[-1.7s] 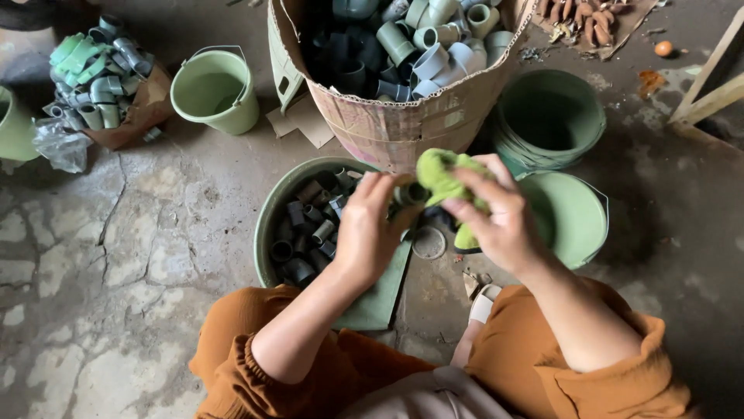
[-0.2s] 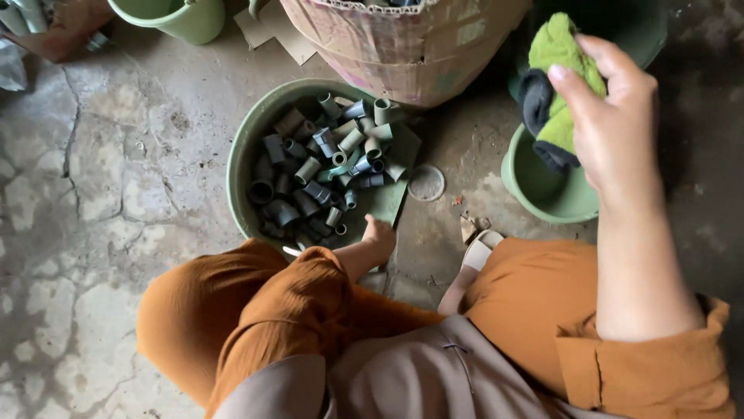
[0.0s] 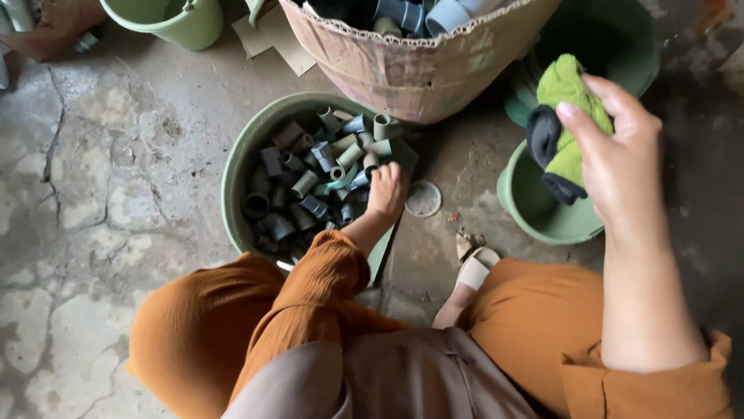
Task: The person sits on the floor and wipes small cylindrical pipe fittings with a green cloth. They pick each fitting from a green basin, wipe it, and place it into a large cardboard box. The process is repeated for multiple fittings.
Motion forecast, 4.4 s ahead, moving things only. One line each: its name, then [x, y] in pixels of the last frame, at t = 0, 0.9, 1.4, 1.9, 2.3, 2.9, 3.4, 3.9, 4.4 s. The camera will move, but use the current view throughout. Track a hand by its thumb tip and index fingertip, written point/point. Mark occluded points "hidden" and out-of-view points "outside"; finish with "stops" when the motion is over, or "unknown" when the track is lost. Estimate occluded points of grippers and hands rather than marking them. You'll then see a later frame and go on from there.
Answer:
green cloth with dark edging: [567, 126] [568, 135] [563, 130] [564, 131] [554, 127] [469, 123] [422, 191] [419, 190] [422, 207]
grey-green T-shaped pipe fitting: [382, 127] [382, 127] [396, 125] [396, 126] [402, 126] [417, 173] [297, 176] [335, 176] [345, 154]
left hand: [398, 186]/[398, 173] [378, 128]/[379, 127] [386, 137]/[394, 132] [382, 141]/[392, 135] [383, 145]/[392, 138] [401, 160]/[411, 148] [221, 105]/[253, 102] [321, 148]/[334, 144] [334, 129]/[330, 127]
right hand: [562, 107]/[579, 75] [564, 120]/[580, 88] [558, 118]/[574, 84] [557, 119]/[574, 86] [551, 110]/[567, 78] [455, 160]/[453, 117] [433, 178]/[420, 157] [377, 199]/[389, 184] [398, 219]/[402, 185]

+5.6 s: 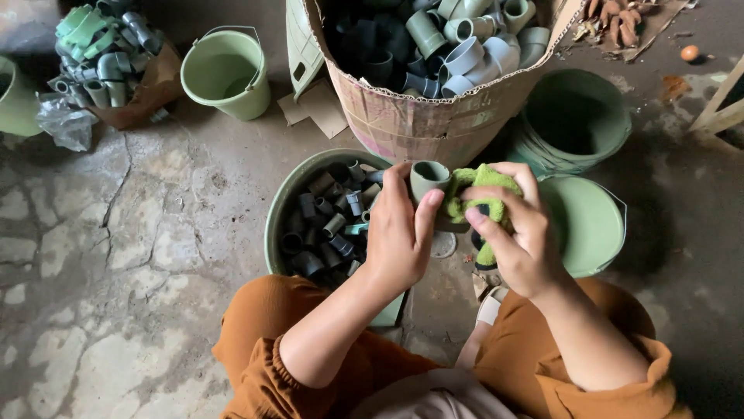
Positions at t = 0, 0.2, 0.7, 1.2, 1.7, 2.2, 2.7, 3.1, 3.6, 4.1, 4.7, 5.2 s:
green cloth with dark edging: [482, 204] [491, 213] [473, 199] [461, 198] [465, 194] [465, 197] [459, 215] [438, 235] [470, 206] [468, 232] [467, 281] [471, 244]
grey-green T-shaped pipe fitting: [431, 186] [440, 194] [420, 190] [427, 206] [435, 209] [421, 202] [424, 203] [409, 194] [459, 211] [434, 218] [453, 215] [407, 172]
left hand: [435, 192]/[413, 167] [440, 201]/[424, 170] [408, 156]/[409, 166] [413, 148]/[450, 174] [445, 194]/[410, 172] [443, 199]/[427, 155] [394, 176]/[430, 150] [380, 173]/[397, 144] [433, 190]/[415, 176] [405, 184]/[424, 197] [423, 178]/[430, 183] [376, 170]/[379, 167]
right hand: [477, 208]/[465, 196] [475, 194]/[461, 191] [469, 214]/[465, 190] [441, 229]/[452, 178] [439, 213]/[454, 179] [455, 223]/[451, 193] [457, 234]/[453, 208] [443, 241]/[430, 210] [494, 189]/[469, 186] [456, 225]/[454, 191] [447, 263]/[427, 239] [460, 208]/[453, 231]

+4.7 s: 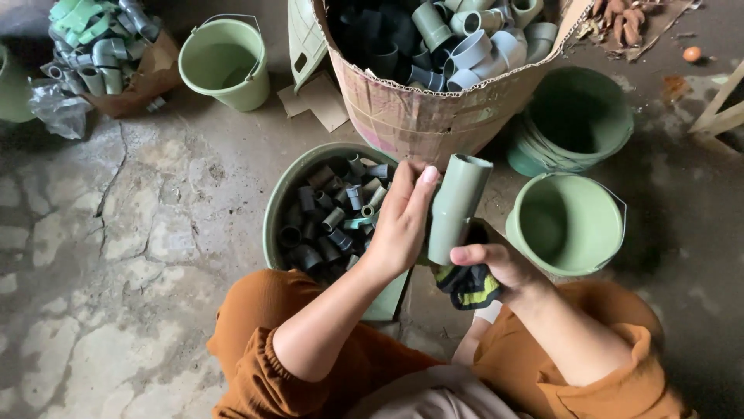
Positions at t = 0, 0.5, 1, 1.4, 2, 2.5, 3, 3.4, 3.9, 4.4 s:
green cloth with dark edging: [468, 277] [474, 239] [477, 190] [480, 181] [505, 221] [491, 198] [457, 209] [468, 218] [458, 215] [485, 187]
grey-green T-shaped pipe fitting: [457, 209] [413, 163] [450, 187] [449, 173] [483, 227] [415, 168] [397, 154] [449, 173] [409, 187] [428, 208]
left hand: [427, 170]/[434, 177] [380, 161]/[383, 159] [435, 190]/[423, 198] [449, 208]/[423, 198] [465, 258]/[450, 226] [378, 170]/[388, 181] [358, 154]/[365, 168] [408, 170]/[405, 170] [399, 169]/[383, 156] [467, 224]/[438, 188]
right hand: [449, 258]/[429, 234] [464, 203]/[455, 226] [467, 207]/[459, 180] [467, 206]/[445, 185] [511, 204]/[487, 209] [495, 173]/[487, 153] [461, 230]/[442, 208] [470, 174]/[448, 187] [428, 220]/[436, 203] [471, 199]/[468, 179]

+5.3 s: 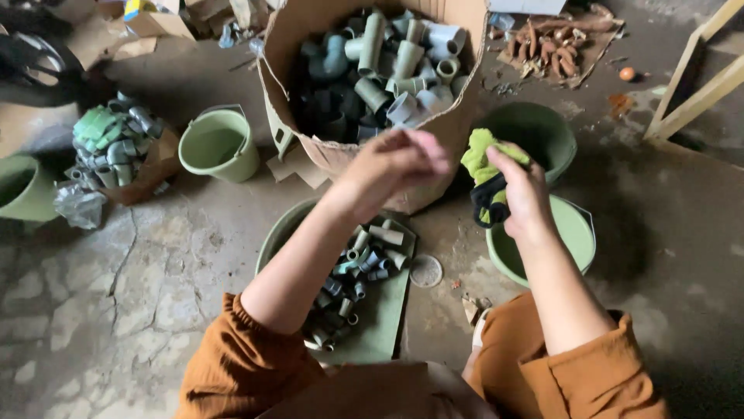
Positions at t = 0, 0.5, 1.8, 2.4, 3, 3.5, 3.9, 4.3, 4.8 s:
green cloth with dark edging: [489, 172] [484, 183] [384, 218] [409, 217] [415, 239] [402, 234] [401, 231] [398, 234] [402, 226]
short grey-green straight pipe coupling: hidden hidden [369, 212] [353, 191] [398, 209] [378, 219] stops
left hand: [430, 156]/[434, 147] [384, 352]/[385, 324] [374, 226]/[371, 209] [346, 205]/[345, 180] [388, 231]/[376, 202] [375, 222]/[370, 211] [385, 225]/[369, 197] [385, 222]/[375, 207] [387, 224]/[370, 219]
right hand: [492, 149]/[489, 142] [480, 160]/[484, 156] [384, 241]/[370, 216] [407, 221]/[399, 208] [423, 213]/[416, 194] [401, 222]/[398, 202] [403, 220]/[395, 207] [398, 227]/[395, 202] [398, 233]/[394, 212]

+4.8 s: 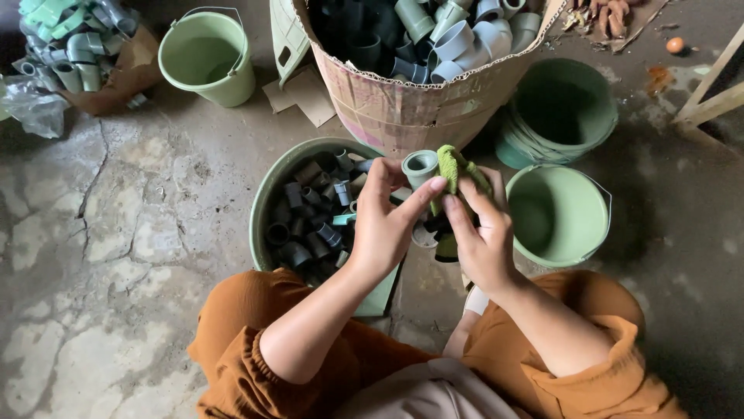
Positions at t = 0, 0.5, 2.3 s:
green cloth with dark edging: [456, 186] [453, 187] [602, 129]
left hand: [439, 182]/[413, 172] [437, 176]/[425, 157] [489, 82]/[481, 88]
right hand: [449, 195]/[450, 168] [451, 191]/[447, 170] [622, 103]/[622, 94]

